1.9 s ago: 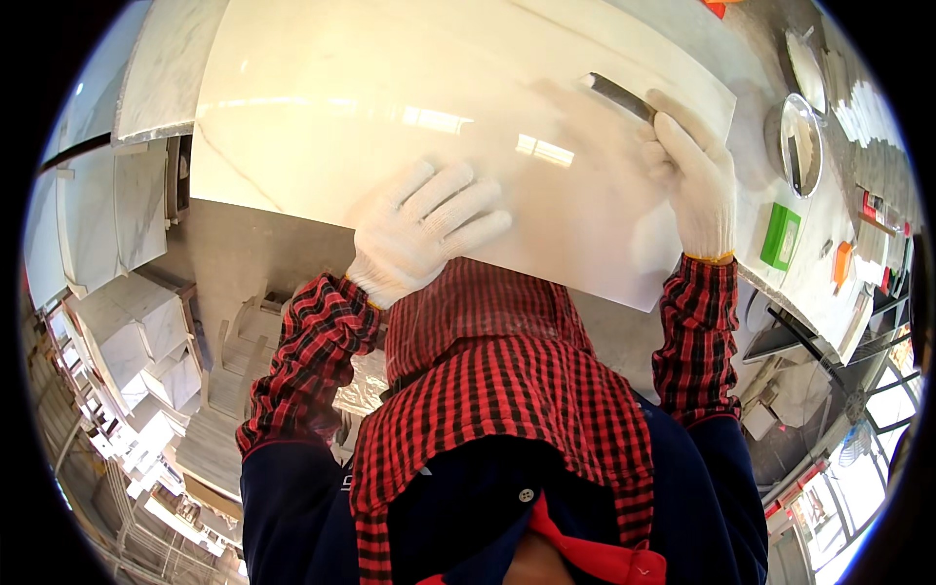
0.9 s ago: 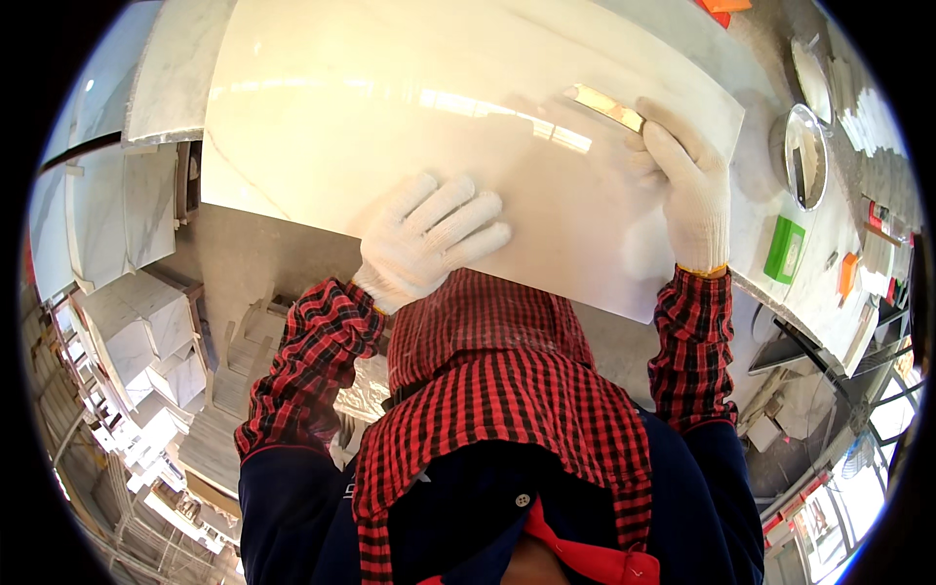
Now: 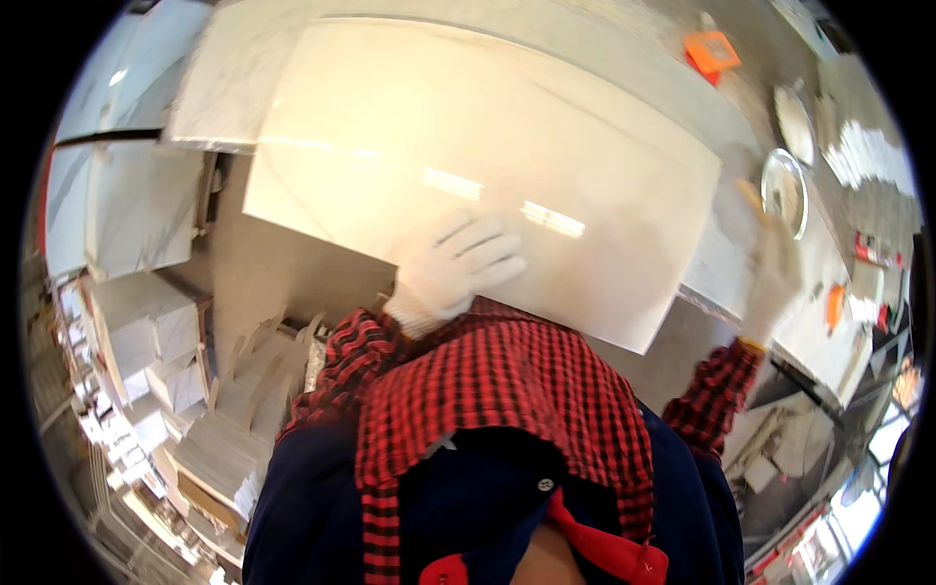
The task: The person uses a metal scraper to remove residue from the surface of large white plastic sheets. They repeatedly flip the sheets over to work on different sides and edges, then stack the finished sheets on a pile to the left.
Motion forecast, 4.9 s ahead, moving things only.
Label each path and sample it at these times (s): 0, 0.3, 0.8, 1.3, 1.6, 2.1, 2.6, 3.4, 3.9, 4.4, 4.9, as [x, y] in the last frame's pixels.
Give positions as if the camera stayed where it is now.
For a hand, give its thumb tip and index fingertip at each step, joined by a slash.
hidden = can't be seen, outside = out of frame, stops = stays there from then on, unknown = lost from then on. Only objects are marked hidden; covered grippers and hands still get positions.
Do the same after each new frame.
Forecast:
metal scraper blade: [752, 197] [651, 199] [645, 158] [578, 137] [591, 155] [580, 142] [664, 157] stops
small white squeeze bottle: hidden hidden hidden hidden hidden hidden outside [545, 80] [501, 167] [530, 155] [528, 153]
left hand: [479, 274]/[516, 259] [482, 271]/[516, 254] [477, 226]/[511, 212] [477, 225]/[511, 211] [479, 230]/[513, 214] [480, 230]/[514, 214] [522, 22]/outside [554, 35]/[533, 24] [505, 174]/[481, 163] [522, 165]/[493, 161] [524, 160]/[486, 168]
right hand: [772, 229]/[774, 216] [677, 219]/[678, 208] [668, 184]/[662, 165] [612, 163]/[604, 144] [627, 185]/[619, 163] [615, 170]/[606, 150] [672, 190]/[680, 173] stops

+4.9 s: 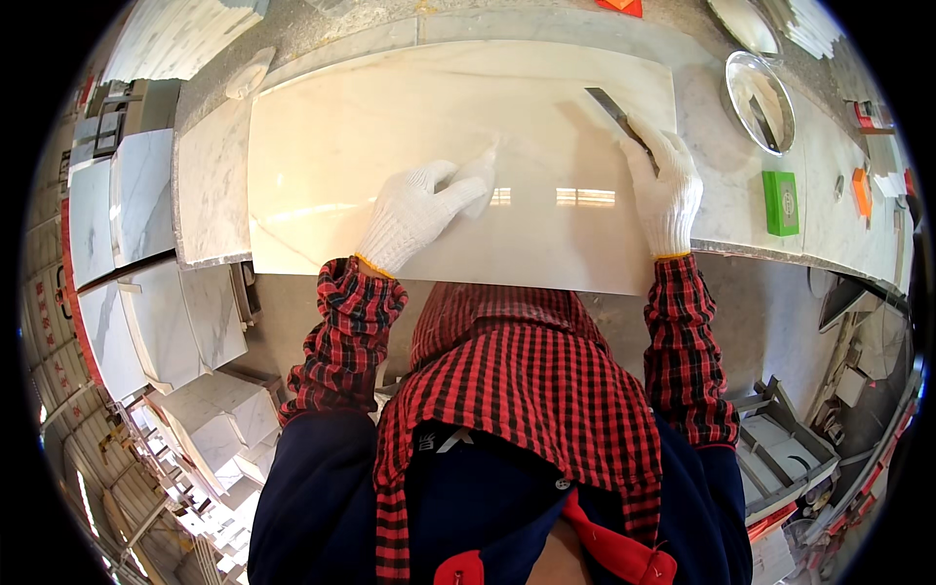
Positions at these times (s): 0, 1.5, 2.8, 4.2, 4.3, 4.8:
metal scraper blade: [613, 111] [613, 115] [563, 137] [641, 102] stops
small white squeeze bottle: [477, 175] outside stops
left hand: [476, 183]/[449, 203] [441, 7]/outside [444, 206]/[428, 173] [485, 79]/[493, 47] [470, 63]/[488, 39] [629, 209]/[636, 159]
right hand: [630, 142]/[635, 121] [630, 150]/[634, 129] [590, 155]/[584, 135] [656, 135]/[661, 114] stops

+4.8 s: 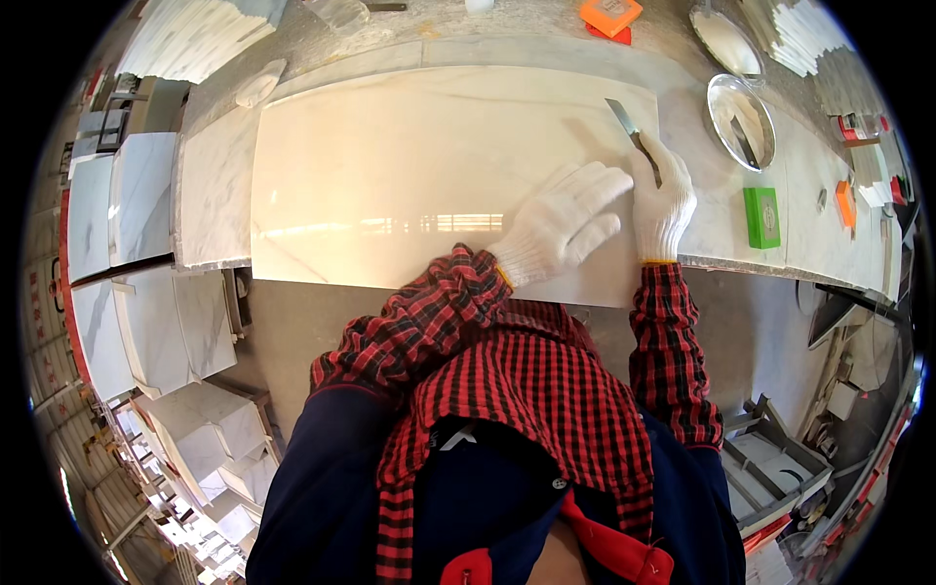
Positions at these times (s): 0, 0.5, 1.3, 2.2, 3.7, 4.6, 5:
metal scraper blade: [626, 123] [634, 120] [630, 118] [631, 120] [526, 186] [509, 155] [506, 161]
left hand: [615, 223]/[621, 177] [625, 240]/[635, 184] [559, 189]/[545, 125] [531, 202]/[497, 124] [448, 219]/[447, 208] [471, 182]/[493, 128] [474, 183]/[495, 136]
right hand: [639, 154]/[643, 137] [645, 152]/[650, 135] [644, 152]/[650, 132] [643, 152]/[647, 135] [551, 203]/[551, 199] [525, 171]/[515, 145] [520, 181]/[515, 156]

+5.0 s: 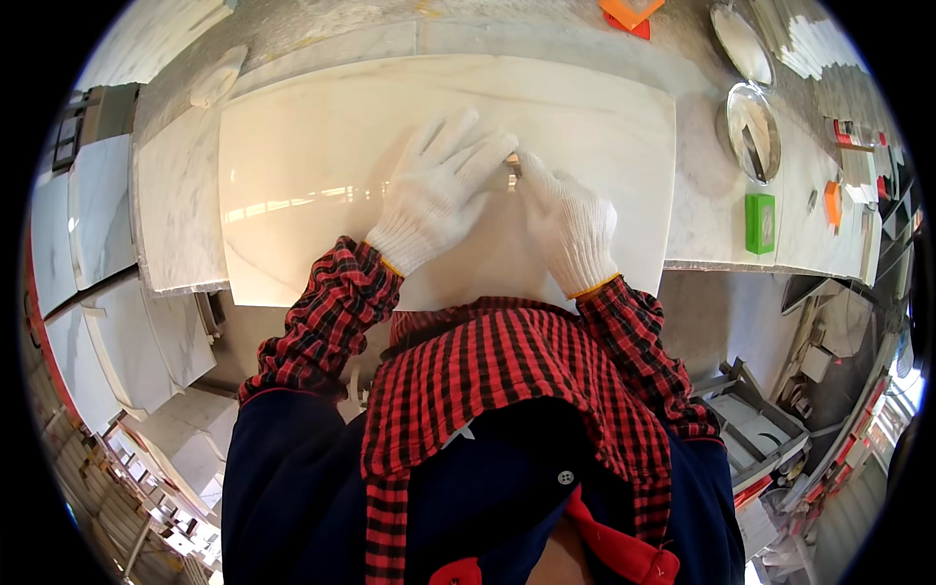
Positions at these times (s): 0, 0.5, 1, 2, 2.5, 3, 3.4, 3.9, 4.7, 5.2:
metal scraper blade: [513, 164] [503, 172] [456, 243] [517, 165] [520, 166] [509, 159] [624, 200] [622, 224] [509, 165] [485, 241]
left hand: [480, 190]/[508, 142] [487, 186]/[502, 144] [457, 231]/[466, 216] [350, 238]/[347, 209] [357, 240]/[354, 215] [356, 237]/[357, 214] [389, 240]/[389, 217] [523, 240]/[546, 202] [440, 271]/[447, 245] [438, 263]/[423, 225]
right hand: [529, 187]/[523, 158] [517, 196]/[513, 165] [483, 262]/[470, 225] [527, 195]/[529, 155] [532, 195]/[531, 159] [519, 190]/[523, 152] [622, 236]/[626, 206] [616, 259]/[627, 226] [520, 199]/[523, 166] [507, 282]/[498, 237]

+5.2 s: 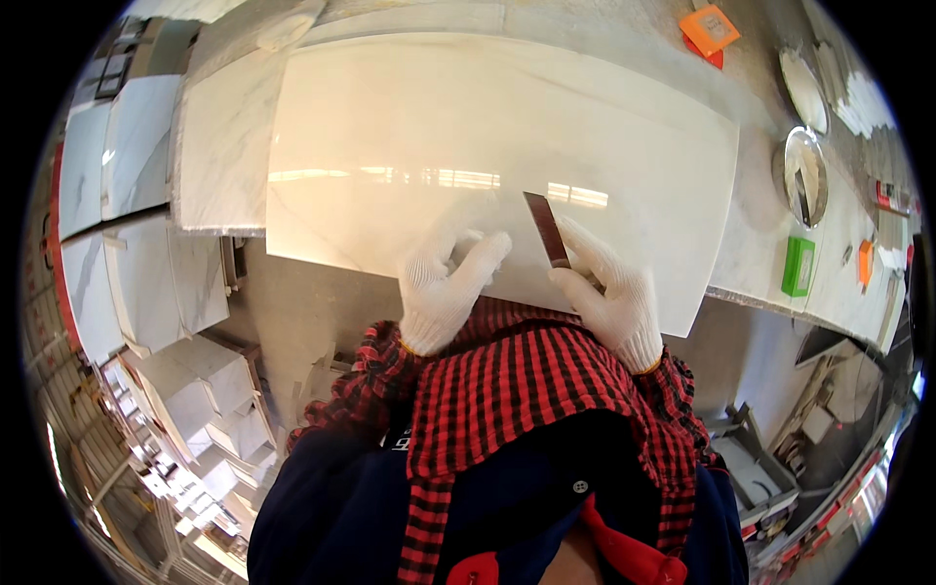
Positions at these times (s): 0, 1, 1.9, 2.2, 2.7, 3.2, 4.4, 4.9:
large glossy white marble-patterned sheet: [497, 164] [497, 164] [497, 164] [497, 164] [497, 164] [497, 164] [497, 164] [527, 211]
left hand: [496, 244]/[485, 204] [373, 336]/[372, 335] [365, 305]/[341, 287] [371, 305]/[355, 293] [290, 326]/[280, 324] [262, 262]/[301, 266] [352, 301]/[351, 289] [438, 324]/[463, 339]
right hand: [562, 276]/[560, 229] [816, 192]/[807, 184] [558, 127]/[581, 64] [457, 153]/[462, 78] [288, 362]/[266, 341] [371, 308]/[384, 281] [703, 319]/[664, 310] [638, 351]/[608, 358]

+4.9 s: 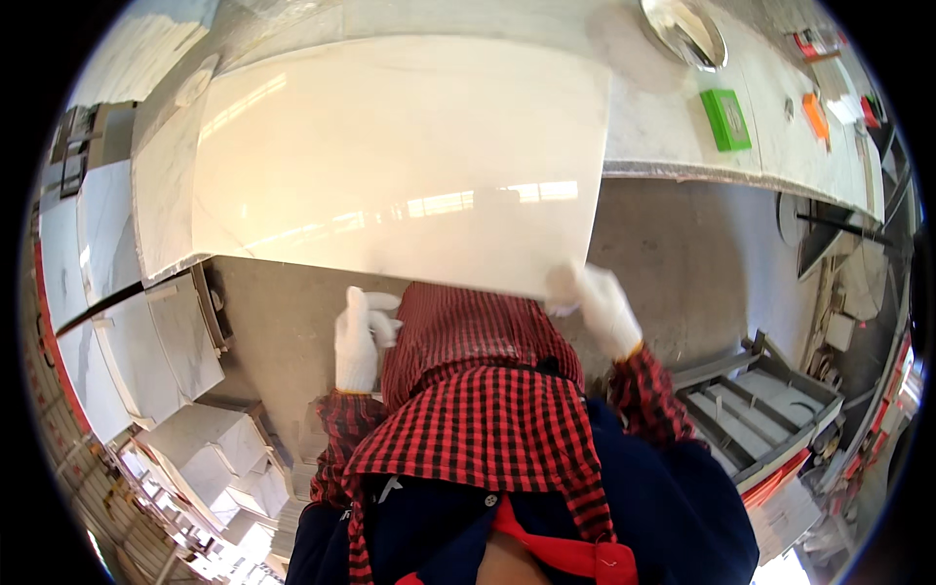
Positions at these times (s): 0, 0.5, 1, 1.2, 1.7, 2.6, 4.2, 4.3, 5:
large glossy white marble-patterned sheet: [402, 158] [405, 169] [399, 137] [391, 128] [372, 137] [406, 67] [400, 169] stops
left hand: [356, 292]/[391, 307] [429, 308]/[448, 308] [443, 282]/[457, 269] [450, 276]/[461, 263] [466, 270]/[474, 259] [397, 270]/[389, 261] [221, 153]/[220, 148] [224, 150]/[220, 142] [325, 55]/[320, 81]
right hand: [571, 263]/[548, 286] [521, 336]/[516, 352] [517, 299]/[513, 310] [516, 290]/[515, 300] [490, 159]/[483, 144] outside/[480, 33] [444, 230]/[434, 244] [442, 231]/[433, 246] [586, 248]/[579, 237]

